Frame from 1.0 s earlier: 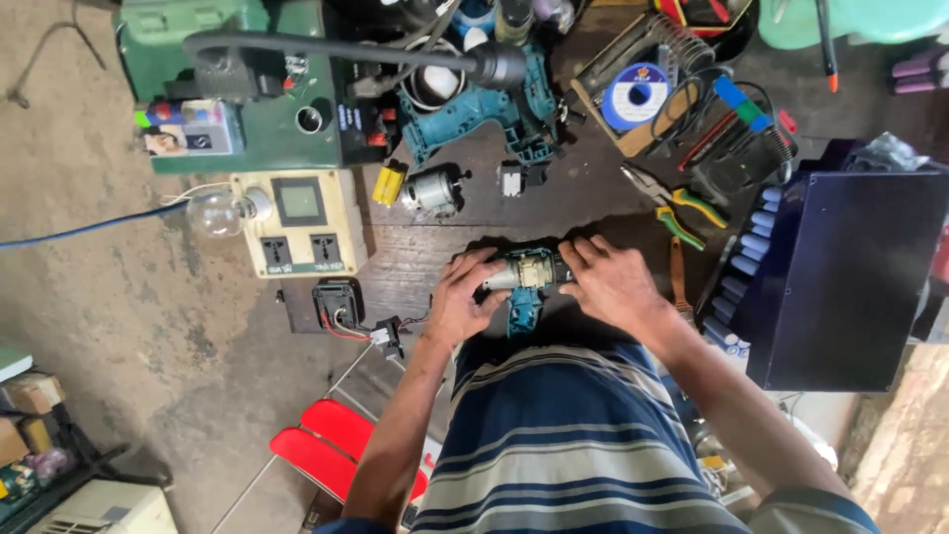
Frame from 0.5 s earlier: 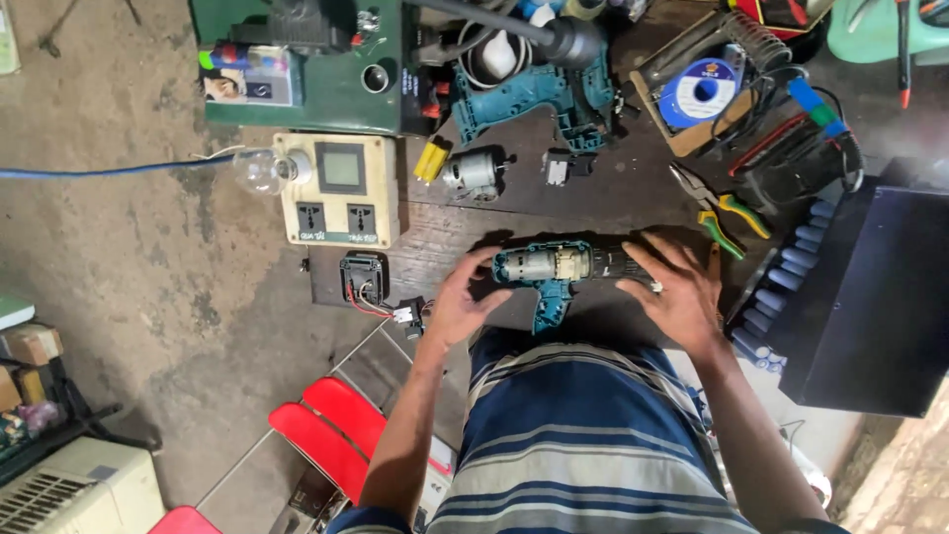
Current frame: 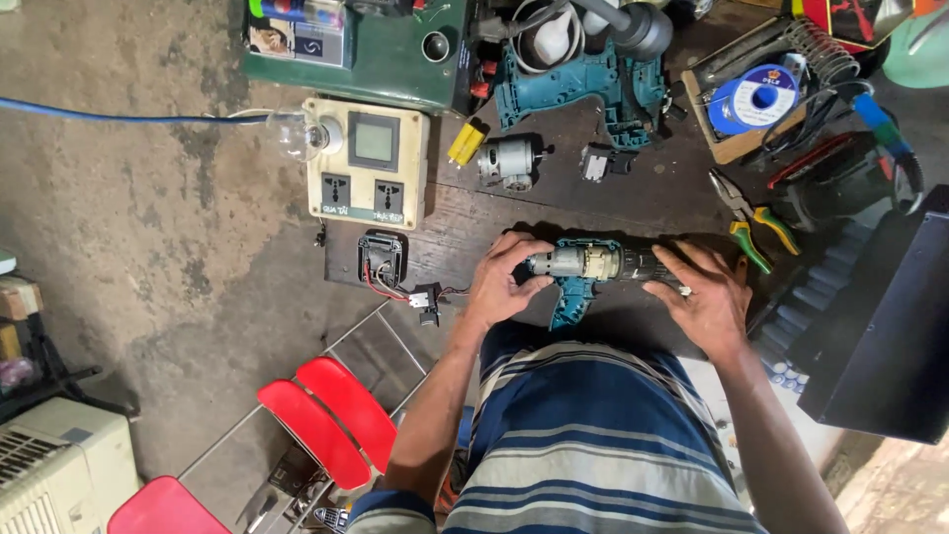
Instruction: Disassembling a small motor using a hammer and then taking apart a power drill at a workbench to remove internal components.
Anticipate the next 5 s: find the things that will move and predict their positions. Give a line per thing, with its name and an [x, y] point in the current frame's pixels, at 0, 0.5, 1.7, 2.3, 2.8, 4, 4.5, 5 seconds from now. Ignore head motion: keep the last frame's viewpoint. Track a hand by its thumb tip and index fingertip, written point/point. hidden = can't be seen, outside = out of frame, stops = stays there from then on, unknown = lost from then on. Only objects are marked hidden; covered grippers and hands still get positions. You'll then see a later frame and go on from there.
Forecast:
empty teal drill housing half: [581, 85] [581, 85] [581, 85] [581, 85] [582, 95] [557, 172] [572, 119] [574, 111]
small black plastic slider: hidden hidden hidden hidden hidden [651, 131] [632, 166] [638, 161]
left hand: [553, 278]/[552, 248] [551, 277]/[550, 249] [596, 269]/[577, 254] [599, 271]/[579, 249] [588, 267]/[569, 244] [546, 205]/[547, 196] [550, 177]/[549, 141] [523, 221]/[534, 200]
right hand: [642, 286]/[654, 250] [641, 287]/[654, 253] [613, 275]/[633, 244] [606, 272]/[634, 242] [635, 137]/[649, 140] [628, 152]/[666, 118] [628, 165]/[646, 155] [627, 173]/[651, 143]

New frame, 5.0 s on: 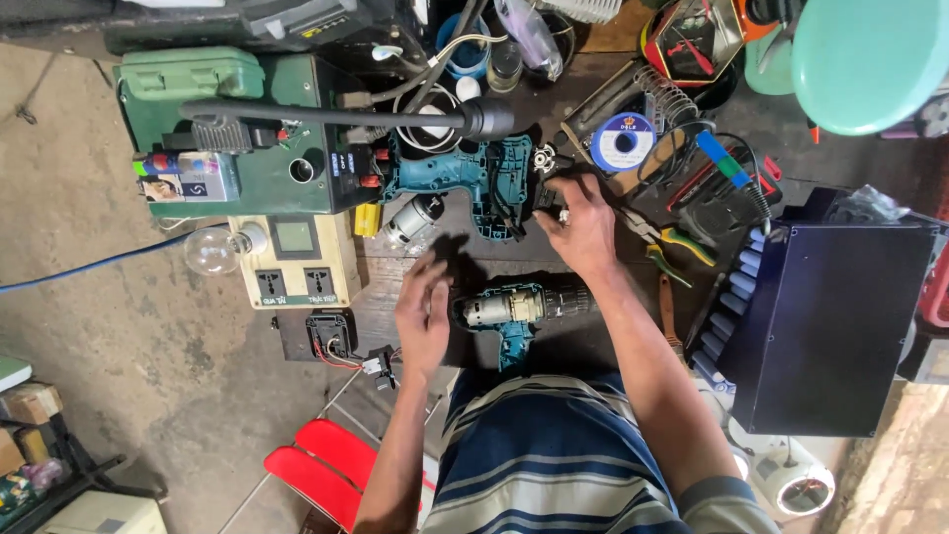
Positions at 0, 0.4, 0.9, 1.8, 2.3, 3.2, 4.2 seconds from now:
small black plastic slider: [546, 203] [554, 252] [503, 332] [494, 337] [492, 335] [503, 330] [502, 290]
left hand: [441, 283]/[447, 263] [475, 312]/[479, 297] [504, 345]/[497, 315] [488, 348]/[486, 320] [484, 340]/[487, 314] [501, 344]/[500, 317] [502, 288]/[502, 281]
right hand: [540, 215]/[551, 186] [555, 249]/[558, 246] [522, 324]/[517, 328] [514, 340]/[511, 336] [514, 351]/[507, 332] [518, 335]/[503, 315] [543, 319]/[547, 288]

